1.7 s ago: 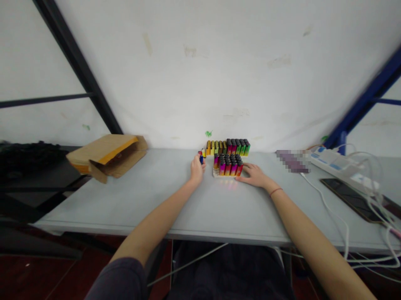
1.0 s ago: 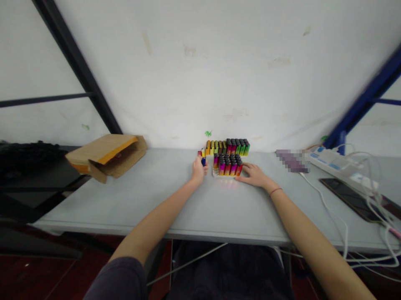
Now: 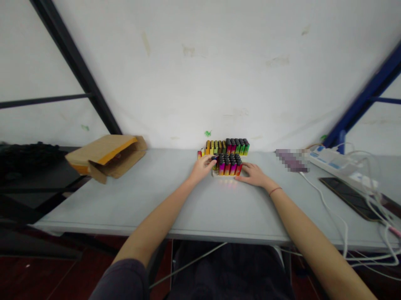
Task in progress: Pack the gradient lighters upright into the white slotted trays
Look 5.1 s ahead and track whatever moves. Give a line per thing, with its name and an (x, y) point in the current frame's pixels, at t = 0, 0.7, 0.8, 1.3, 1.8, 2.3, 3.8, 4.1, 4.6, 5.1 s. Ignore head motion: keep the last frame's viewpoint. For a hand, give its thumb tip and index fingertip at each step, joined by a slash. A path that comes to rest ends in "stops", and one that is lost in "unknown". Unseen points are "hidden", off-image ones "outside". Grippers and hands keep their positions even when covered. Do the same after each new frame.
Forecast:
red gradient lighter: (199, 154) (199, 154) (199, 155) (199, 158) (195, 157) (200, 159) (203, 161) (201, 159) (212, 162) (215, 164)
left hand: (217, 160)/(217, 158) (216, 162)/(217, 159) (212, 159)/(214, 156) (200, 161)/(199, 162) (196, 161)/(196, 157) (204, 149)/(203, 155) (202, 153)/(203, 162) (200, 148)/(204, 158) (215, 159)/(216, 158) (217, 165)/(215, 161)

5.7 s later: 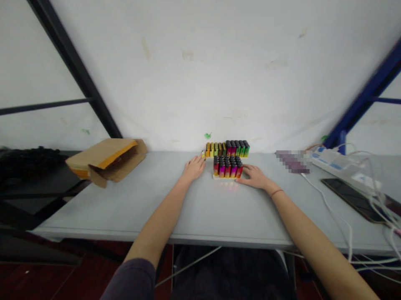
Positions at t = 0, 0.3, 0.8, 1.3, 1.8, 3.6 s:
yellow-white gradient lighter: (203, 155) (200, 161) (199, 159) (202, 161) (198, 162) (206, 164)
left hand: (203, 164)/(205, 158) (202, 162)/(199, 163) (197, 164)/(200, 160) (197, 150)/(202, 160) (196, 155)/(200, 162) (206, 152)/(206, 159)

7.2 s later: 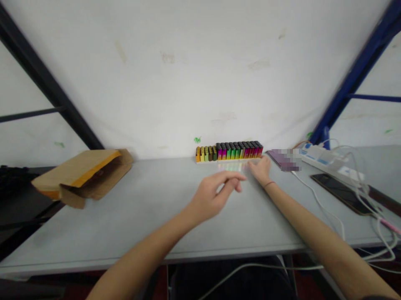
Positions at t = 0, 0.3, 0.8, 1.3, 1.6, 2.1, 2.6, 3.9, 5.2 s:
white slotted tray of gradient lighters: hidden (252, 151) (252, 151) (252, 151) (252, 151) (252, 151) (253, 151) (260, 169) (228, 179)
left hand: (231, 189)/(242, 187) (223, 177)/(222, 168) (220, 177)/(221, 171) (220, 177)/(221, 171) (219, 177)/(221, 171) (220, 178)/(221, 172) (219, 178)/(220, 172) (221, 178)/(221, 171) (218, 179)/(217, 171)

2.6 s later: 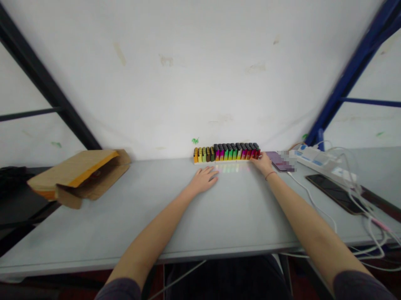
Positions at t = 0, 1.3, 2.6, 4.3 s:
white slotted tray of gradient lighters: (249, 152) (256, 169) (225, 179) (225, 179)
right hand: (251, 159)/(256, 156) (257, 182)/(260, 169) (228, 192)/(228, 176) (228, 192)/(227, 176)

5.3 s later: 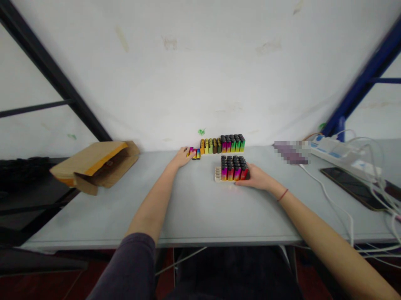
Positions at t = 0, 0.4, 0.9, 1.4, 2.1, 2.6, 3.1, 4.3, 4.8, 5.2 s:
bunch of rainbow gradient lighters: (224, 169) (224, 169) (224, 169) (224, 169) (223, 165) (221, 166) (220, 165) (197, 165) (195, 166) (194, 166)
left hand: (194, 153)/(192, 150) (195, 160)/(190, 149) (196, 157)/(190, 146) (191, 156)/(187, 152) (229, 174)/(228, 160) (226, 174)/(225, 160) (224, 170)/(222, 157) (199, 158)/(190, 154) (189, 160)/(186, 159) (186, 164)/(188, 163)

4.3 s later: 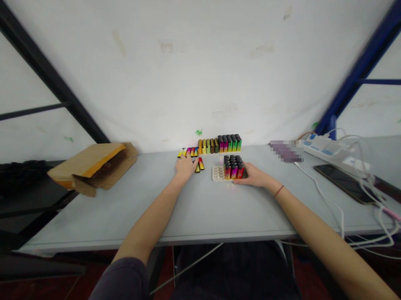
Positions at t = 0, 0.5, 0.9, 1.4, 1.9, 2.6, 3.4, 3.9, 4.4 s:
bunch of rainbow gradient lighters: (195, 165) (193, 166) (192, 166) (192, 166) (191, 163) (190, 162) stops
left hand: (197, 158)/(189, 154) (187, 160)/(185, 160) (185, 164)/(186, 163) (196, 171)/(199, 164) (194, 169)/(195, 159) (194, 165)/(191, 152) (201, 167)/(202, 155) (233, 172)/(231, 157) (230, 170)/(226, 159)

